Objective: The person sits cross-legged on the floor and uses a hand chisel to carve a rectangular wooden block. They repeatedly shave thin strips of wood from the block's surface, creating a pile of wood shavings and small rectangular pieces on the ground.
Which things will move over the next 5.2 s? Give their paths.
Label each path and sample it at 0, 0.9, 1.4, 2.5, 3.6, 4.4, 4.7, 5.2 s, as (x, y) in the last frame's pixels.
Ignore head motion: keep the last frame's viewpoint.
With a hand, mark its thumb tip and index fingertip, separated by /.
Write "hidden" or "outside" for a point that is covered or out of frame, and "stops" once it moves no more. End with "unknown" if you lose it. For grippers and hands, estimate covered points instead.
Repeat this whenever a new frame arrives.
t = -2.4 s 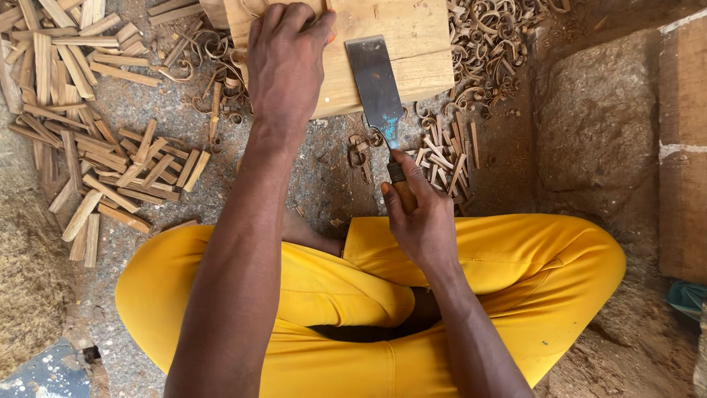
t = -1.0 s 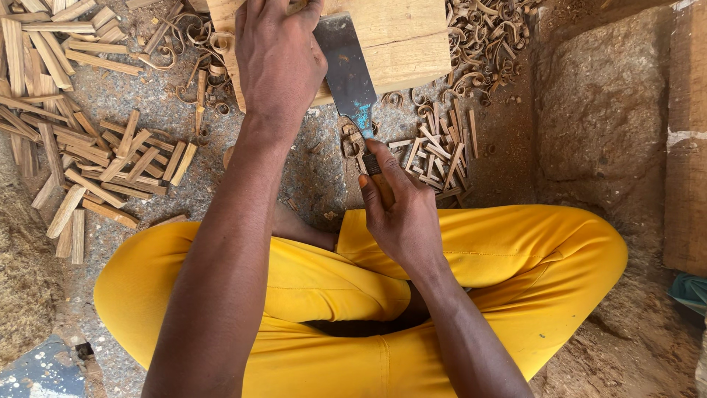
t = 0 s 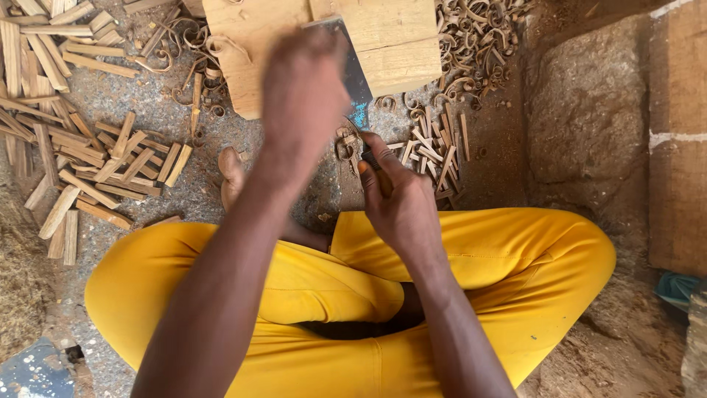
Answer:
wide chisel with wooden handle: (358, 113) (391, 90) (413, 109) (374, 113) (364, 119) (352, 114) (339, 93) (359, 69)
left hand: (319, 69)/(333, 39) (289, 21)/outside (301, 40)/(309, 11) (301, 40)/(315, 12) (292, 36)/(304, 2) (298, 39)/(306, 3) (338, 95)/(341, 62) (302, 29)/(320, 20)
right hand: (365, 171)/(367, 141) (392, 149)/(401, 117) (405, 173)/(415, 135) (376, 174)/(383, 140) (366, 181)/(375, 144) (361, 177)/(362, 141) (347, 154)/(349, 128) (361, 137)/(371, 101)

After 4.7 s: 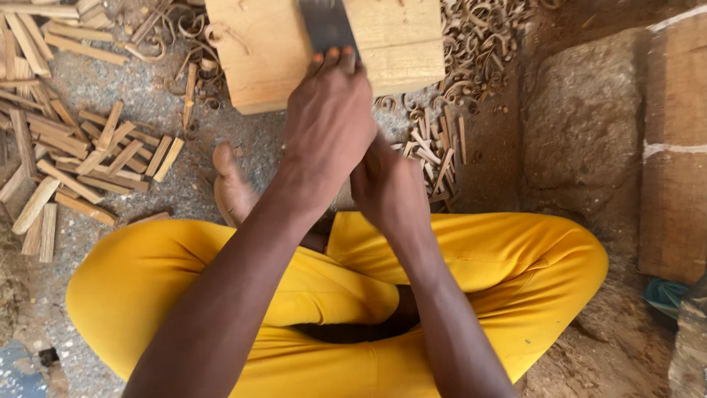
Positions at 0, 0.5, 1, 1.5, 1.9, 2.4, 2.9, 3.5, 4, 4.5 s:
wide chisel with wooden handle: (348, 88) (369, 65) (384, 112) (404, 103) (370, 115) (365, 110) (365, 110) (358, 103) (350, 60) (386, 111)
left hand: (346, 91)/(350, 57) (312, 20)/(330, 12) (309, 28)/outside (323, 22)/(319, 5) (299, 31)/(318, 7) (311, 35)/(317, 9) (310, 28)/(317, 2) (343, 66)/(334, 53) (315, 36)/(326, 8) (307, 35)/(321, 5)
right hand: (355, 152)/(358, 125) (368, 135)/(378, 99) (384, 174)/(392, 141) (397, 162)/(413, 134) (374, 177)/(385, 141) (371, 174)/(381, 137) (370, 172)/(379, 136) (365, 168)/(365, 131) (352, 129)/(358, 96) (384, 171)/(394, 140)

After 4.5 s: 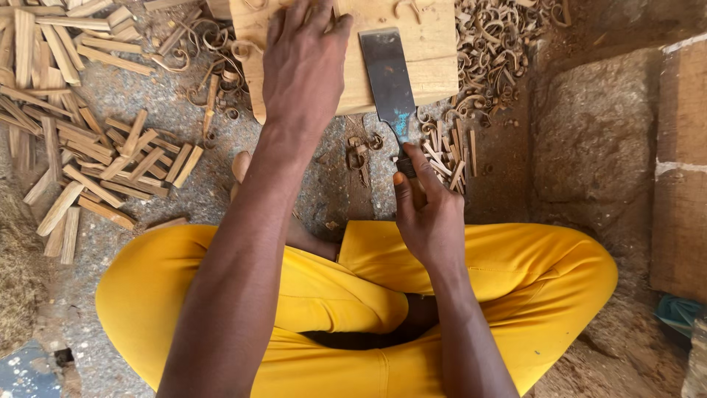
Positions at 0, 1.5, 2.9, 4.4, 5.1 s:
wide chisel with wooden handle: (401, 121) (400, 115) (397, 91) (397, 112) (400, 115)
left hand: (327, 44)/(342, 16) (345, 18)/(343, 26) (329, 31)/(327, 16) (338, 42)/(333, 8) (332, 34)/(344, 8)
right hand: (398, 178)/(408, 148) (396, 173)/(407, 140) (402, 146)/(407, 120) (394, 173)/(406, 137) (397, 177)/(409, 141)

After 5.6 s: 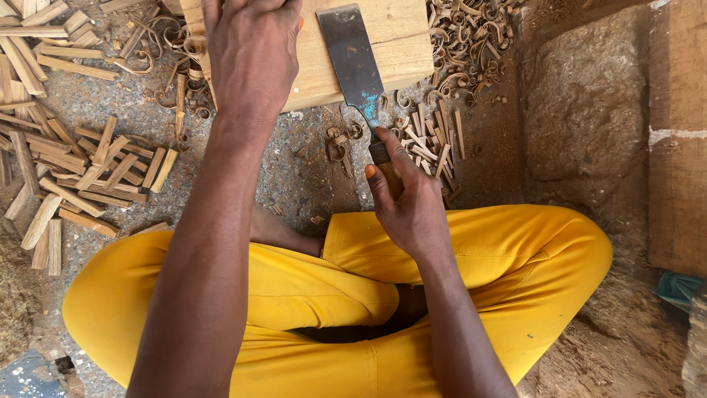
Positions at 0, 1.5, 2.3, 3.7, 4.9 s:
wide chisel with wooden handle: (368, 102) (351, 106) (343, 85) (351, 116) (333, 90)
left hand: (292, 21)/(294, 1) (289, 33)/(296, 5) (327, 88)/(332, 43) (285, 52)/outside (301, 57)/(316, 17)
right hand: (369, 171)/(382, 128) (359, 171)/(367, 136) (346, 158)/(354, 120) (356, 183)/(364, 149) (336, 154)/(342, 114)

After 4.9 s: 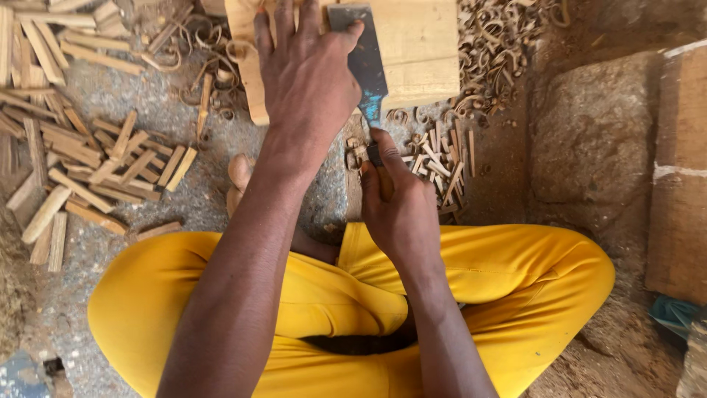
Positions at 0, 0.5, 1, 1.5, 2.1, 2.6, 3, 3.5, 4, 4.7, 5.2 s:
wide chisel with wooden handle: (371, 102) (365, 87) (361, 72) (391, 128) (394, 126) (395, 138) (386, 132) (378, 129) (378, 128) (388, 123) (374, 126)
left hand: (334, 65)/(354, 28) (338, 73)/(343, 32) (328, 64)/(345, 10) (328, 37)/(337, 5) (340, 41)/(342, 6) (318, 39)/(338, 6) (308, 52)/(335, 15) (323, 52)/(335, 22) (324, 53)/(336, 25) (320, 55)/(338, 15) (351, 96)/(359, 72)
right hand: (368, 164)/(376, 126) (358, 156)/(373, 122) (360, 143)/(364, 109) (385, 189)/(393, 158) (388, 186)/(397, 153) (393, 201)/(402, 169) (385, 195)/(393, 162) (380, 190)/(388, 155) (379, 191)/(388, 156) (394, 180)/(401, 151) (377, 189)/(384, 156)

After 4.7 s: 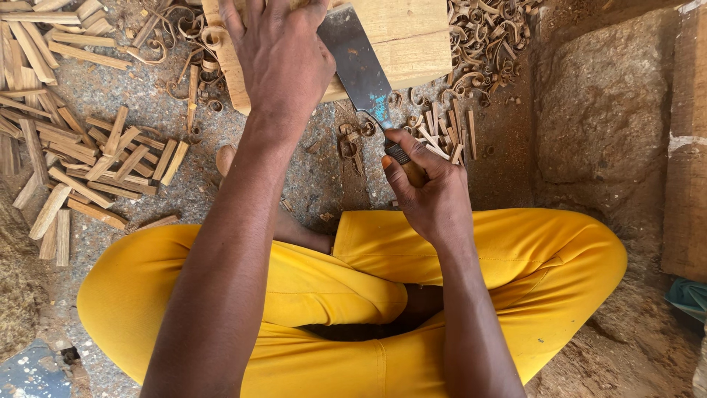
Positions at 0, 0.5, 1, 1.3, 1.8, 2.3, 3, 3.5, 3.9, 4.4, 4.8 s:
wide chisel with wooden handle: (377, 105) (363, 110) (341, 61) (385, 73) (384, 123) (382, 121) (380, 116) (378, 115) (376, 113) (379, 114) (374, 110)
small wooden stick: hidden (329, 6) (329, 6) (329, 6) hidden hidden (324, 18) (328, 23) (329, 25) (387, 38) (454, 136)
left hand: (309, 41)/outside (340, 81)/(348, 55) (318, 49)/(330, 5) (274, 1)/outside (299, 24)/outside outside (316, 1)/outside (327, 11)/outside (321, 9)/outside (391, 38)/(388, 31) (454, 134)/(472, 120)
right hand: (386, 164)/(392, 134) (366, 173)/(373, 140) (340, 132)/(348, 95) (378, 141)/(391, 110) (384, 183)/(393, 150) (381, 182)/(391, 149) (377, 178)/(389, 143) (377, 177)/(389, 141) (372, 176)/(384, 138) (370, 172)/(383, 131) (369, 182)/(375, 184)

